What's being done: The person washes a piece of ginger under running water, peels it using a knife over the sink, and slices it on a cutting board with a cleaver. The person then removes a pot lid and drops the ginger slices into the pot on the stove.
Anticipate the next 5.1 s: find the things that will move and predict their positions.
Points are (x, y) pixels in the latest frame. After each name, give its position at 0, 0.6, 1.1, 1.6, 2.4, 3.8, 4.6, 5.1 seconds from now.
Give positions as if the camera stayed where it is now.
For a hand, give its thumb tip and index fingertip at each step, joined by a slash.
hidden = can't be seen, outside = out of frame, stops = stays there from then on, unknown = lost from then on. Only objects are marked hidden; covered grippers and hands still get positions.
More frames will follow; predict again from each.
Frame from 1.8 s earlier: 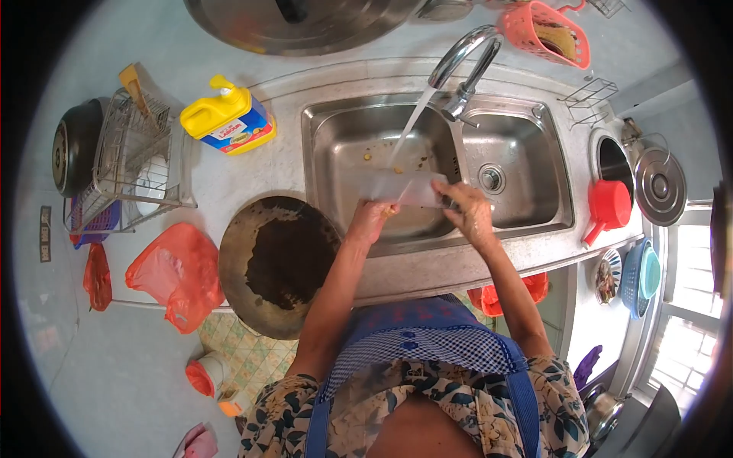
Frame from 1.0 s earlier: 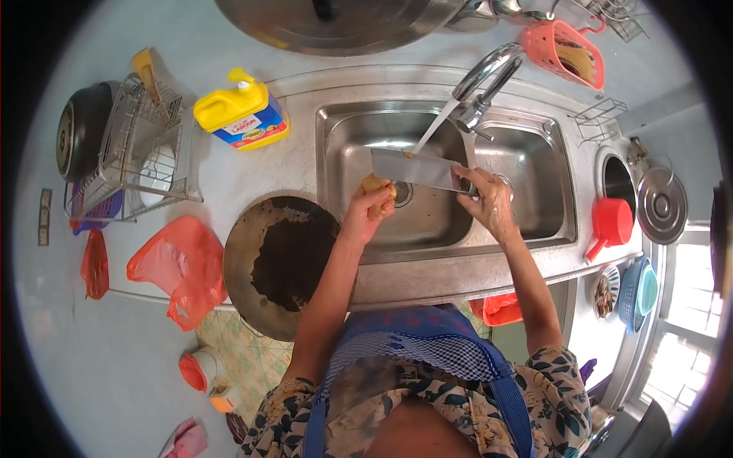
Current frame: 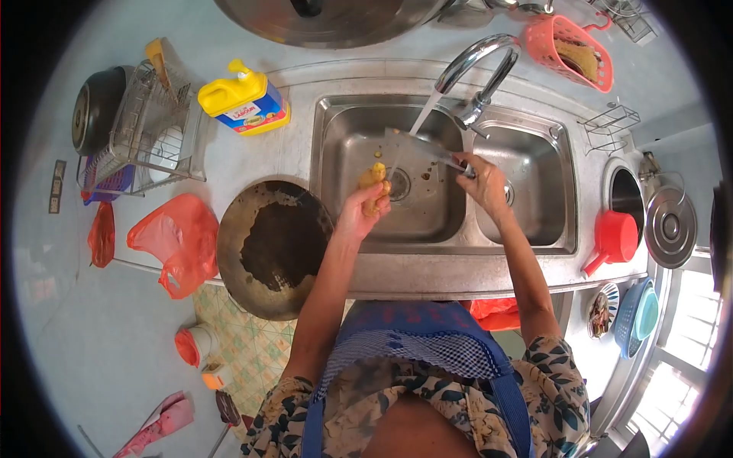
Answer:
steel cleaver: (424, 150) (446, 154) (453, 131) (456, 126) (358, 204) (319, 246) (304, 256) (303, 250)
ginger root: (374, 180) (370, 174) (371, 173) (375, 190) (271, 235) (275, 245) (266, 256) (265, 256)
left hand: (376, 183)/(383, 180) (360, 167)/(372, 159) (356, 170)/(368, 159) (382, 207)/(370, 181) (260, 235)/(270, 219) (279, 251)/(264, 246) (273, 270)/(249, 254) (260, 275)/(245, 262)
right hand: (463, 178)/(461, 157) (482, 166)/(476, 148) (487, 153)/(481, 136) (486, 158)/(485, 142) (374, 247)/(381, 232) (347, 286)/(350, 263) (335, 291)/(331, 269) (336, 287)/(328, 264)

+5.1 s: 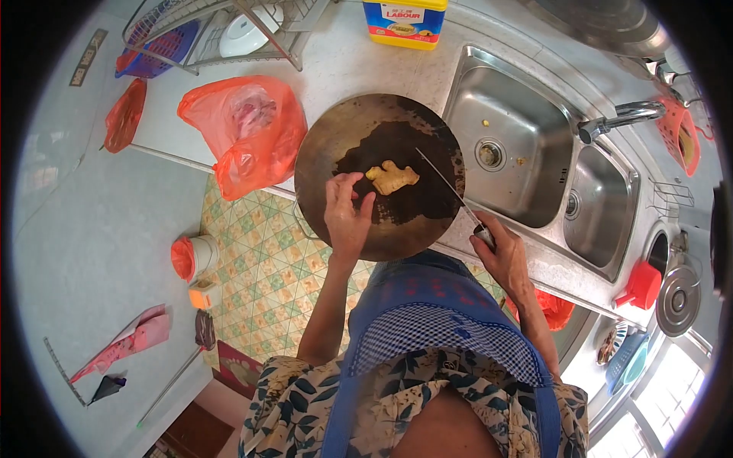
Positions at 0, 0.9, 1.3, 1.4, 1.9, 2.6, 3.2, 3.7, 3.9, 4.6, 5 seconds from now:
steel cleaver: (450, 188) (429, 209) (429, 208) (427, 209) (427, 203) (422, 198) (424, 203) (423, 195) (411, 179) (421, 193) (419, 188)
left hand: (373, 198)/(362, 176) (394, 194)/(398, 184) (395, 192)/(398, 182) (397, 193)/(399, 183) (401, 188)/(401, 178) (402, 186)/(403, 177) (400, 188)/(401, 178) (401, 187)/(399, 177) (399, 188)/(398, 178) stops
right hand: (476, 241)/(478, 213) (467, 261)/(466, 232) (465, 262)/(464, 233) (464, 263)/(464, 233) (464, 260)/(464, 231) (455, 248)/(456, 222) (458, 257)/(459, 228) (446, 246)/(448, 219) (435, 227)/(439, 202) (447, 249)/(450, 221) (448, 241)/(450, 216)

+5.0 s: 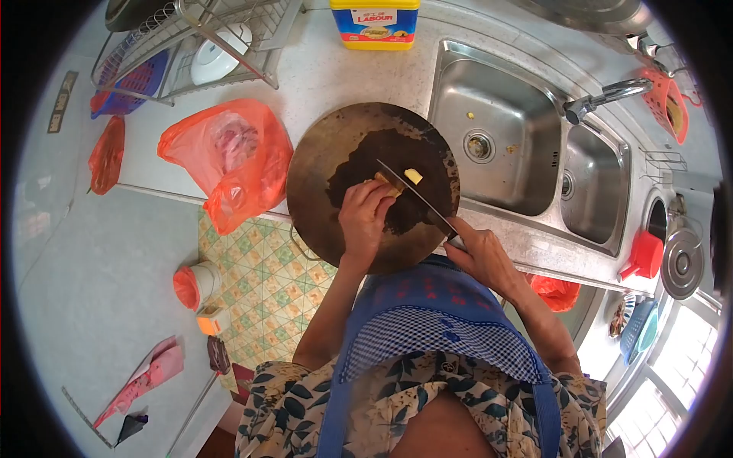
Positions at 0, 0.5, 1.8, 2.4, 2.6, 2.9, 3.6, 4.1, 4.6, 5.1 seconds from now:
steel cleaver: (415, 196) (379, 178) (412, 138) (408, 145) (408, 145) (408, 145) (408, 145) (408, 145) hidden hidden
ginger root: (385, 183) (381, 197) (339, 191) (430, 217) (467, 242) (467, 260) (524, 317) (584, 345) (597, 369) (636, 372)
ginger slices: (412, 176) (412, 176) (412, 176) (412, 176) (396, 182) (397, 171) (388, 162) (503, 217) (581, 267) (608, 358)
left hand: (391, 199)/(388, 189) (392, 203)/(388, 192) (319, 201)/(320, 178) (409, 226)/(410, 194) (404, 197)/(378, 159) (398, 184)/(383, 162) (409, 172)/(381, 149) (382, 156)/(377, 146) (586, 261)/(589, 257) (611, 349)/(614, 350)
right hand: (451, 247)/(450, 222) (411, 221)/(412, 195) (440, 198)/(438, 171) (438, 230)/(442, 216) (469, 254)/(473, 248) (471, 271)/(475, 265) (523, 327)/(526, 321) (582, 356)/(582, 350) (598, 376)/(595, 372) (636, 374)/(633, 374)

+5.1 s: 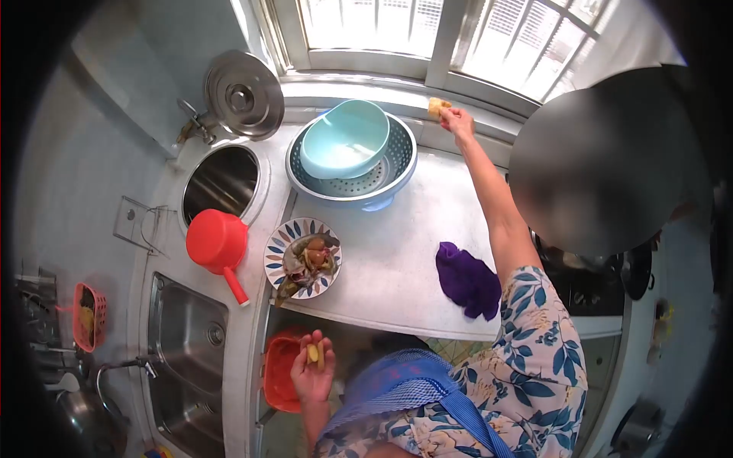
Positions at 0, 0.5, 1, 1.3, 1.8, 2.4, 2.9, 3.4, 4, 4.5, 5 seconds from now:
ginger slices: (315, 354) (344, 279) (383, 278) (420, 274) (484, 268) (450, 265) (470, 274) (492, 266) (574, 221) hidden hidden
purple cloth: (467, 281) (467, 281) (462, 278) (487, 295) (516, 318) (543, 313) (603, 215) (587, 207) (655, 219) (633, 222) (586, 207)
domed steel pot lid: (584, 224) (584, 224) (584, 224) (584, 224) (584, 224) (584, 224) (584, 224) (584, 226) (641, 199) (622, 209) (593, 229)
left hand: (300, 351)/(303, 339) (328, 278)/(340, 255) (377, 289)/(388, 258) (417, 294)/(429, 251) (480, 288)/(490, 246) (447, 283)/(451, 246) (469, 290)/(472, 256) (493, 281)/(494, 250) (568, 229)/(584, 215) (602, 217)/(614, 196) (417, 287)/(410, 266)
right hand: (440, 109)/(444, 112) (450, 128)/(451, 118) (469, 293)/(470, 273) (511, 292)/(499, 279) (537, 317)/(531, 303) (563, 327)/(574, 302) (610, 228)/(624, 213) (599, 223)/(605, 203) (661, 213)/(663, 205) (643, 222)/(647, 209) (603, 226)/(607, 205)

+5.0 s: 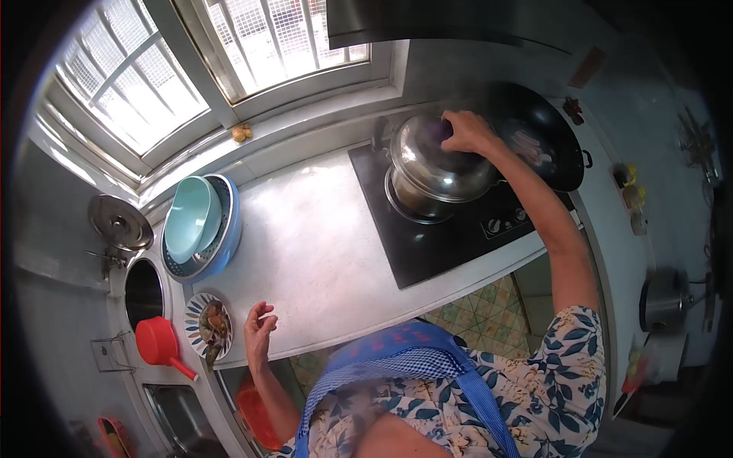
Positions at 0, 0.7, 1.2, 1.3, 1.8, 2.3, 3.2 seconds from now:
purple cloth: (442, 133) (400, 119) (329, 243) (329, 243) (329, 243) hidden hidden
left hand: (274, 316)/(265, 300) (308, 308)/(300, 290) (311, 360)/(299, 344) (307, 382)/(292, 368) outside outside outside
right hand: (448, 147)/(446, 119) (429, 142)/(433, 120) outside outside unknown

